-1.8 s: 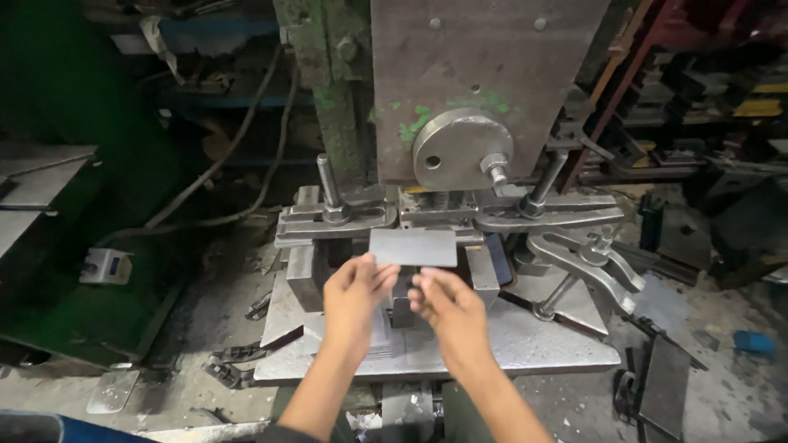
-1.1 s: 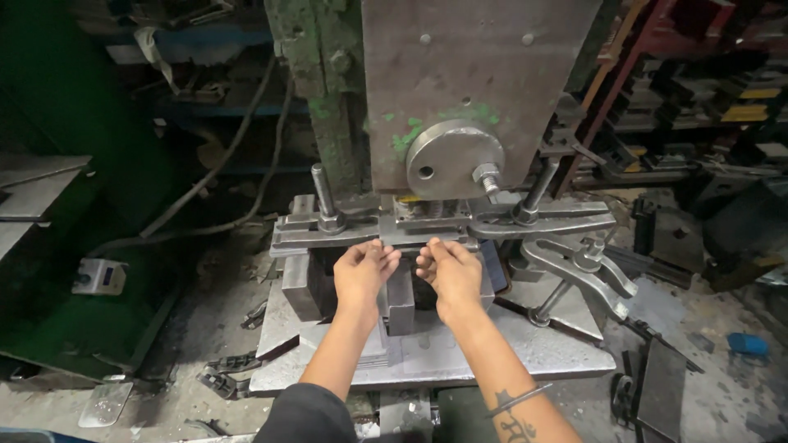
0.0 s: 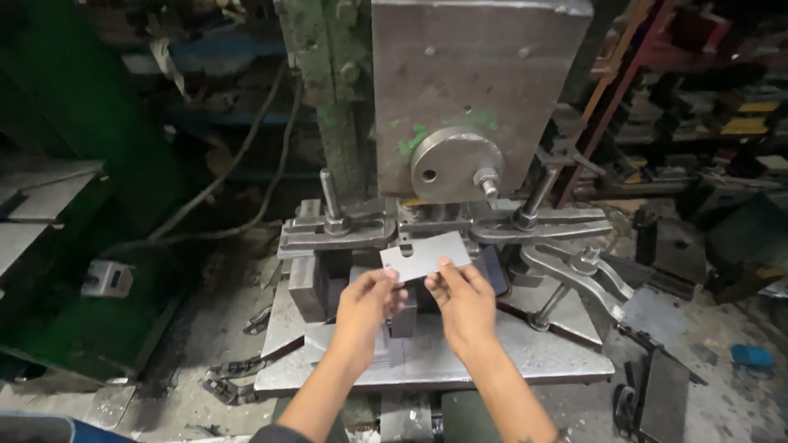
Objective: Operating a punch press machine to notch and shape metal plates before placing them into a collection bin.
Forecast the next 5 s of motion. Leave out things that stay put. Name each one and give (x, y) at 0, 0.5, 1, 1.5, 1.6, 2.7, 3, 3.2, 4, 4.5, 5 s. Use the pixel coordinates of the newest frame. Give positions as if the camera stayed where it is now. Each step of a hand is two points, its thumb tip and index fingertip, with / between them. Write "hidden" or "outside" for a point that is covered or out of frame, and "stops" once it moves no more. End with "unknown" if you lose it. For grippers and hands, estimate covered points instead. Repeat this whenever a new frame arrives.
rectangular metal plate: (425, 256) (421, 236) (423, 235) (423, 262) (429, 302) (436, 357) stops
rectangular metal plate: (323, 342) (323, 342) (323, 342) (343, 343) (341, 346) (422, 239) (422, 236) (425, 235) (431, 256) (425, 236) (425, 235)
left hand: (389, 280)/(398, 277) (384, 252)/(385, 250) (358, 291)/(367, 290) (299, 360)/(307, 364) (296, 361)/(303, 366) (382, 247)/(388, 249) (385, 253)/(388, 252) (386, 252)/(387, 253) (399, 308)/(404, 303) (390, 255)/(391, 251) (388, 259)/(392, 257)
right hand: (447, 265)/(445, 268) (434, 247)/(434, 249) (437, 249)/(434, 250) (437, 272)/(432, 278) (447, 315)/(439, 330) (436, 251)/(436, 251) (437, 249)/(437, 253) (439, 248)/(438, 252) (438, 269)/(438, 265) (439, 245)/(439, 247) (438, 245)/(437, 249)

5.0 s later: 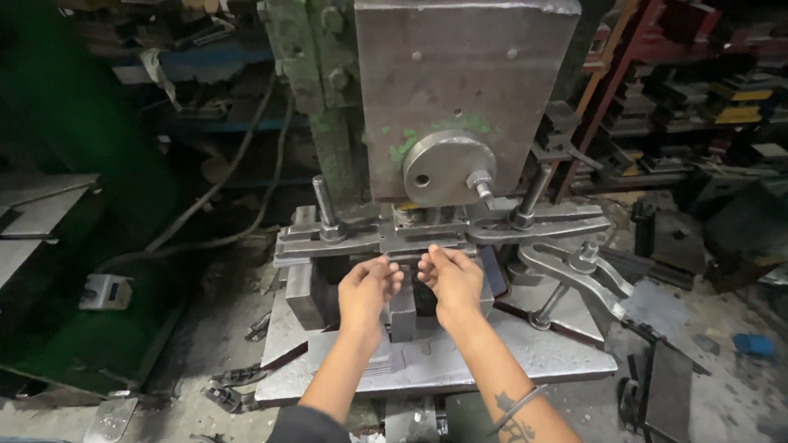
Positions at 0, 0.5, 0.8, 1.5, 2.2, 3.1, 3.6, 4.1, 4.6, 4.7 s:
rectangular metal plate: (420, 237) (418, 242) (435, 301) (430, 362) stops
rectangular metal plate: (327, 346) (347, 349) (337, 355) (411, 267) (418, 243) (415, 272) (420, 253) (419, 242) stops
left hand: (383, 263)/(387, 260) (312, 366)/(306, 362) (291, 364)/(300, 369) (366, 284)/(376, 277) (382, 259)/(384, 256) (403, 293)/(411, 301) (375, 268)/(380, 263) (378, 258)/(381, 255) stops
right hand: (433, 247)/(432, 251) (431, 253)/(423, 253) (453, 317)/(444, 319) (429, 304)/(423, 290) (431, 251)/(429, 257) (426, 285)/(418, 260) (430, 256)/(431, 259) (437, 249)/(437, 252) (435, 249)/(432, 253) (432, 245)/(430, 252)

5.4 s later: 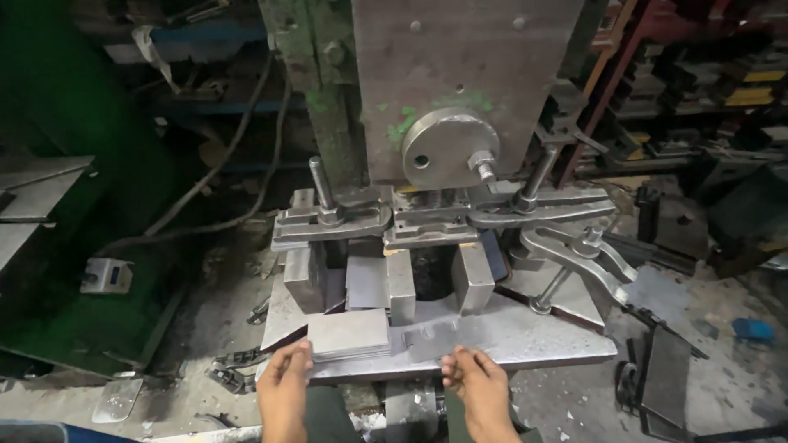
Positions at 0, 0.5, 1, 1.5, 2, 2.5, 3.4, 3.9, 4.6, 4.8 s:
rectangular metal plate: (347, 331) (342, 333) (334, 331) (335, 311) (420, 227) (417, 224) (418, 222) (417, 249) (418, 222) (418, 221)
left hand: (303, 353)/(309, 347) (302, 348)/(301, 353) (303, 369)/(305, 364) (291, 332)/(302, 323) (376, 238)/(381, 237) (379, 236)/(382, 236) (381, 237)/(383, 239) (400, 286)/(406, 287) (377, 240)/(380, 237) (380, 240)/(382, 237)
right hand: (461, 353)/(454, 353) (447, 376)/(439, 379) (431, 385)/(423, 394) (425, 353)/(413, 348) (434, 233)/(429, 238) (432, 232)/(431, 237) (433, 233)/(430, 237) (426, 264)/(423, 247) (431, 230)/(433, 234) (433, 229)/(433, 235)

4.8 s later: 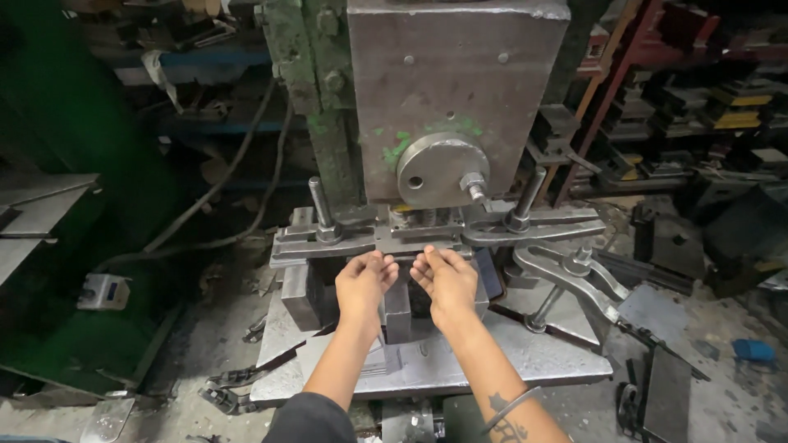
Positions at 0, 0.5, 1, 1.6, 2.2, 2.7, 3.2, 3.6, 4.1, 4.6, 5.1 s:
rectangular metal plate: (415, 239) (416, 240) (440, 321) (430, 356) stops
rectangular metal plate: (320, 353) (320, 353) (341, 345) (311, 359) (413, 249) (410, 240) (413, 238) (418, 239) (420, 256) (413, 237) (414, 238)
left hand: (378, 257)/(380, 254) (378, 254)/(381, 254) (310, 350)/(289, 344) (261, 382)/(273, 381) (375, 263)/(382, 259) (375, 260)/(377, 256) (377, 259)/(378, 254) (381, 257)/(389, 261) (382, 268)/(390, 270) (381, 255)/(382, 252) (378, 258)/(383, 253)
right hand: (430, 246)/(430, 252) (430, 249)/(428, 252) (463, 338)/(456, 340) (460, 377)/(451, 378) (428, 260)/(423, 262) (427, 250)/(424, 254) (428, 250)/(425, 253) (412, 266)/(413, 255) (433, 260)/(435, 269) (429, 246)/(429, 249) (431, 248)/(430, 252)

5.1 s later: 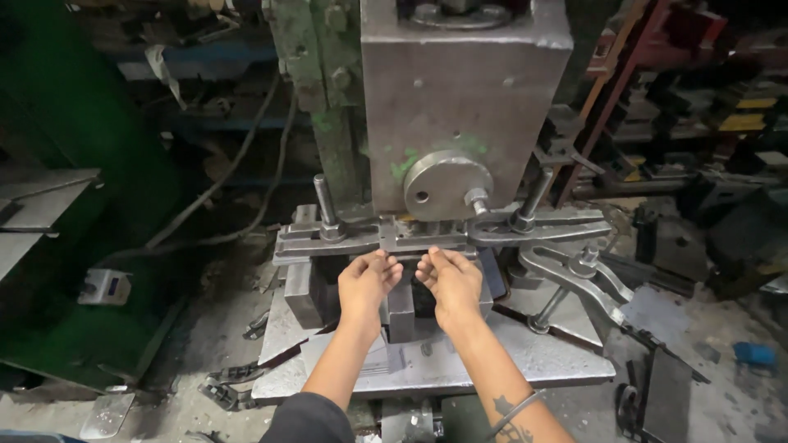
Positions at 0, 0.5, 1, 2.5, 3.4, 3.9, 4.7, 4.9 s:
rectangular metal plate: (417, 239) (423, 263) (440, 357) (432, 358) stops
rectangular metal plate: (321, 352) (321, 352) (338, 347) (416, 240) (418, 240) (408, 273) (416, 234) (418, 238)
left hand: (380, 258)/(385, 253) (349, 302)/(350, 294) (299, 376)/(303, 384) (373, 252)/(380, 253) (376, 252)/(384, 256) (382, 307)/(394, 321) (381, 253)/(384, 251) (382, 261)/(387, 259)
right hand: (434, 249)/(432, 252) (440, 280)/(434, 283) (457, 372)/(451, 376) (430, 250)/(428, 254) (430, 253)/(425, 258) (421, 285)/(413, 269) (428, 246)/(419, 251) (429, 248)/(421, 253)

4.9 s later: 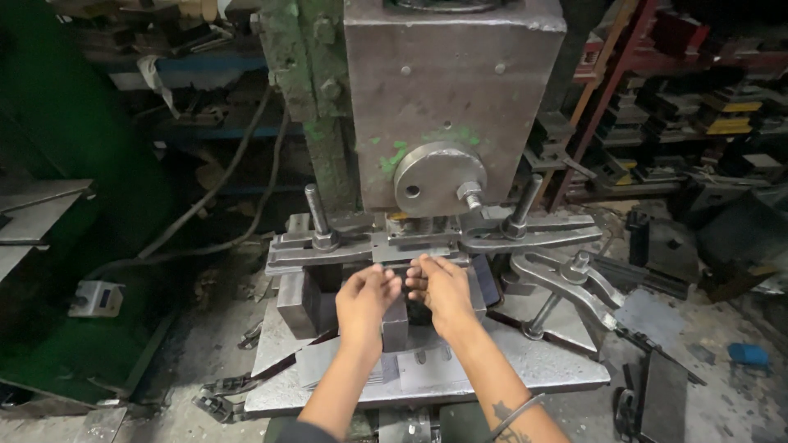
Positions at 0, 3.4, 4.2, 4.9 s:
rectangular metal plate: (320, 359) (320, 359) (326, 360) (393, 277)
left hand: (377, 271)/(382, 269) (373, 422)/outside (284, 385)/(296, 399) (347, 284)/(361, 295)
right hand: (424, 257)/(416, 262) (427, 410)/(420, 426) (443, 407)/(434, 421) (421, 300)/(411, 295)

